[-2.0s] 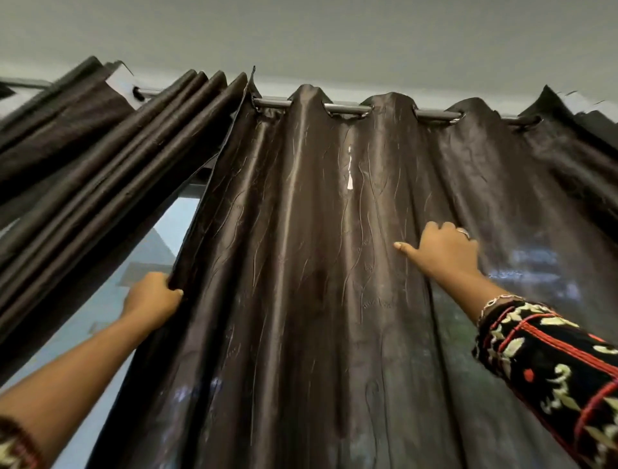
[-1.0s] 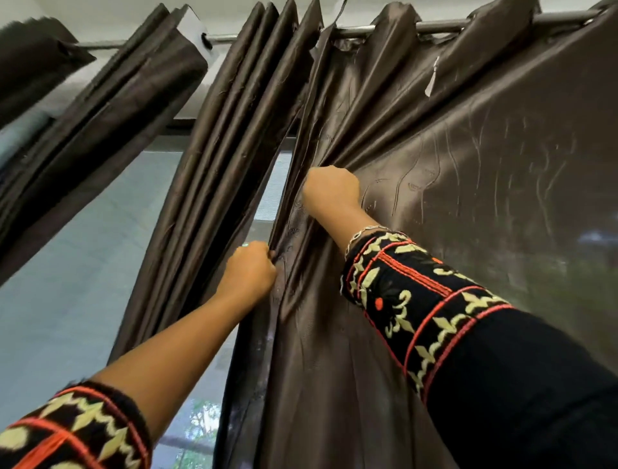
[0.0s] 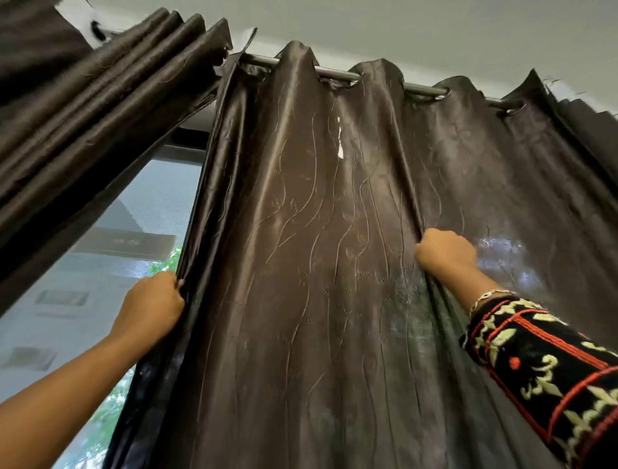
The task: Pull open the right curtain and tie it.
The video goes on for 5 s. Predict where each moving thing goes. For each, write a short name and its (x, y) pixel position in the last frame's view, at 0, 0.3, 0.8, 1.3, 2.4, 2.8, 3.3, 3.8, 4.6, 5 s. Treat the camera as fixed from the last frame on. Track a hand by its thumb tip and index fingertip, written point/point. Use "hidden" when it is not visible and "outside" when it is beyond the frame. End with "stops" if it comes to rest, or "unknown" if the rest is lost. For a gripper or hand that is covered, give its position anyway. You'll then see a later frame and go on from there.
dark brown patterned curtain: (352, 271) (332, 258) (345, 267) (357, 270) (320, 254) (381, 262) (501, 274) (464, 310) outside outside
left hand: (170, 283)/(168, 300) (168, 287)/(165, 302) (166, 288)/(163, 296) (168, 299)/(163, 306) (179, 236)/(191, 233) (333, 251)/(338, 230) (474, 285)/(489, 261) (388, 376)/(404, 316) outside outside
right hand: (418, 246)/(426, 245) (341, 234)/(339, 234) (352, 212)/(359, 226) (459, 253)/(462, 252) (456, 239)/(493, 236) (505, 263)/(503, 267) (542, 257)/(537, 265) (534, 294)/(531, 304) outside outside

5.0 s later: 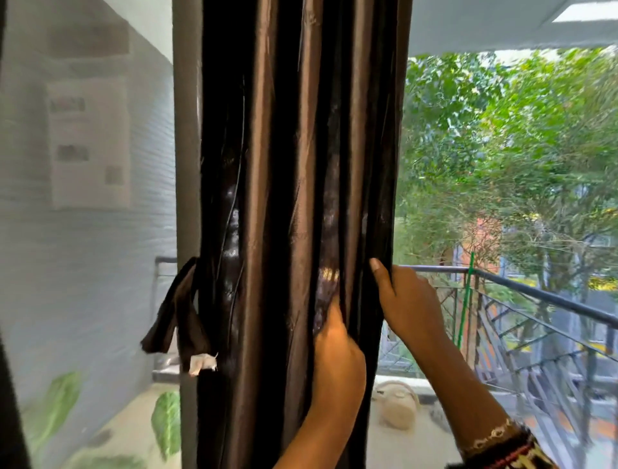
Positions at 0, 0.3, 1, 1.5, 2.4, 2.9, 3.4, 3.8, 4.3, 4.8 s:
dark brown patterned curtain: (299, 232) (276, 231) (312, 291) (330, 271) (320, 262) (293, 258) (303, 263) (308, 253) (303, 251) (293, 248)
brown fabric tieback strap: (183, 295) (183, 295) (183, 295) (183, 295) (183, 295) (183, 295) (183, 295) (220, 314) (171, 316) (214, 323)
right hand: (369, 255)/(373, 284) (325, 275)/(337, 326) (364, 315)/(370, 335) (372, 318)/(380, 341) (351, 329)/(354, 345) (299, 346)/(312, 373) (316, 342)/(317, 359) (313, 341)/(319, 371) (307, 328)/(310, 344) (290, 335)/(291, 338)

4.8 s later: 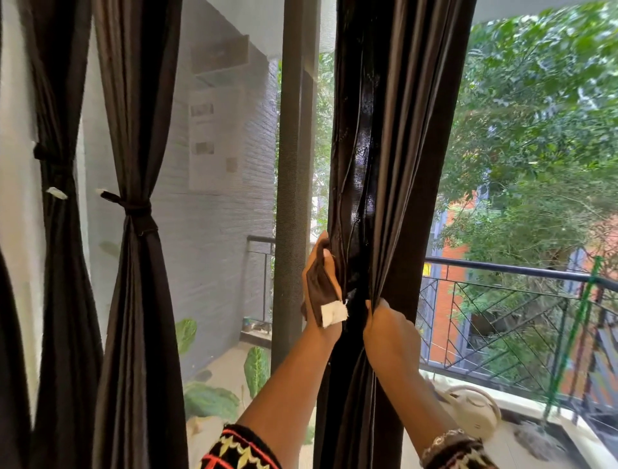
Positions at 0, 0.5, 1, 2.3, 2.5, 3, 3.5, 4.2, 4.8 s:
dark brown patterned curtain: (379, 232) (377, 227) (366, 217) (349, 230) (340, 226) (341, 222) (348, 221) (350, 222) (361, 207)
brown fabric tieback strap: (321, 280) (321, 288) (292, 260) (307, 263) (295, 262) (357, 270) (335, 278) (345, 272) (370, 253)
left hand: (327, 256)/(324, 240) (368, 271)/(346, 250) (335, 257)/(336, 252) (354, 266)/(354, 256) (339, 265)/(340, 253) (340, 266)/(343, 263) (342, 278)/(320, 234) (326, 259)/(332, 228) (349, 245)/(359, 241)
right hand: (370, 308)/(370, 310) (340, 308)/(346, 299) (376, 281)/(378, 265) (332, 322)/(334, 283) (356, 308)/(353, 292) (377, 280)/(371, 273) (406, 298)/(389, 252) (371, 293)/(351, 238) (380, 290)/(360, 264)

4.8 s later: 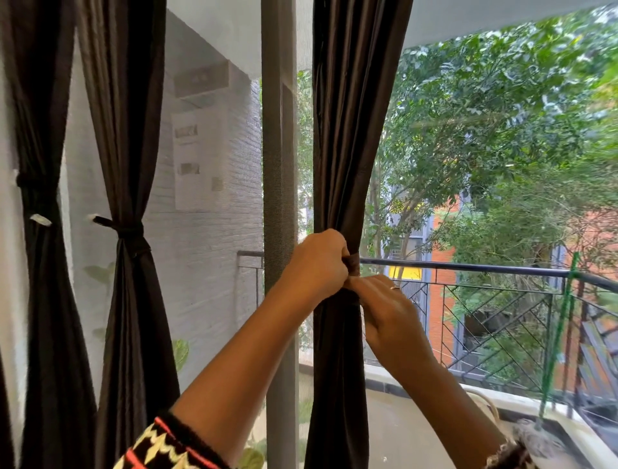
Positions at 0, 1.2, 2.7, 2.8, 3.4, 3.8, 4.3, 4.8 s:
dark brown patterned curtain: (341, 222) (320, 219) (351, 240) (351, 240) (351, 240) (351, 240) (388, 72) (403, 22)
brown fabric tieback strap: (351, 266) (319, 260) (341, 280) (345, 279) (359, 284) (365, 282) hidden hidden
left hand: (333, 258)/(343, 254) (312, 260)/(317, 260) (320, 277)/(328, 273) (320, 277)/(327, 273) (332, 289)/(338, 290) (357, 248)/(354, 244) (393, 123)/(334, 88) (442, 39)/(395, 9)
right hand: (365, 300)/(344, 276) (337, 265)/(319, 245) (354, 289)/(360, 292) (361, 293)/(371, 294) (381, 319)/(395, 321) (381, 290)/(391, 276) (399, 47)/(433, 14) outside

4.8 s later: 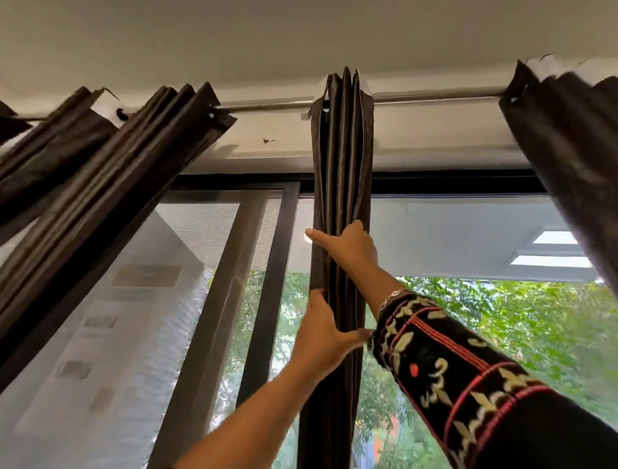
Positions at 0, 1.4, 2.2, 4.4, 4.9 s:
dark brown patterned curtain: (338, 290) (253, 287) stops
brown curtain with white header: (579, 160) (579, 160) (579, 160) (410, 265) (423, 284)
left hand: (370, 322)/(332, 286) (325, 409)/(299, 342) outside (183, 240)/(178, 221) (265, 266)/(255, 275)
right hand: (307, 233)/(348, 226) (352, 287)/(373, 255) outside (495, 234)/(514, 214) (502, 194)/(512, 192)

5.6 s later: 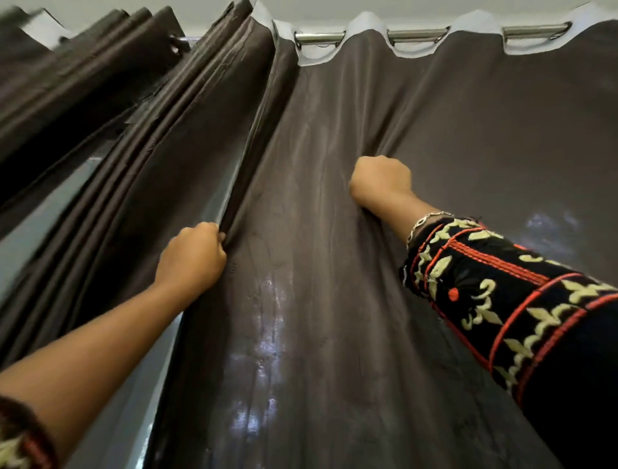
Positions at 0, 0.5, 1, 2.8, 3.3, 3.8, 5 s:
brown curtain with white header: (367, 261) (375, 260) (454, 238) (455, 229) (416, 229) (410, 233) (483, 214)
left hand: (218, 231)/(213, 243) (248, 234)/(241, 246) (232, 238)/(229, 255) unknown
right hand: (363, 176)/(360, 174) (334, 163)/(334, 161) (520, 180)/(597, 144) (504, 172)/(496, 174) (517, 136)/(518, 154) (610, 145)/(611, 169) (543, 189)/(535, 181)

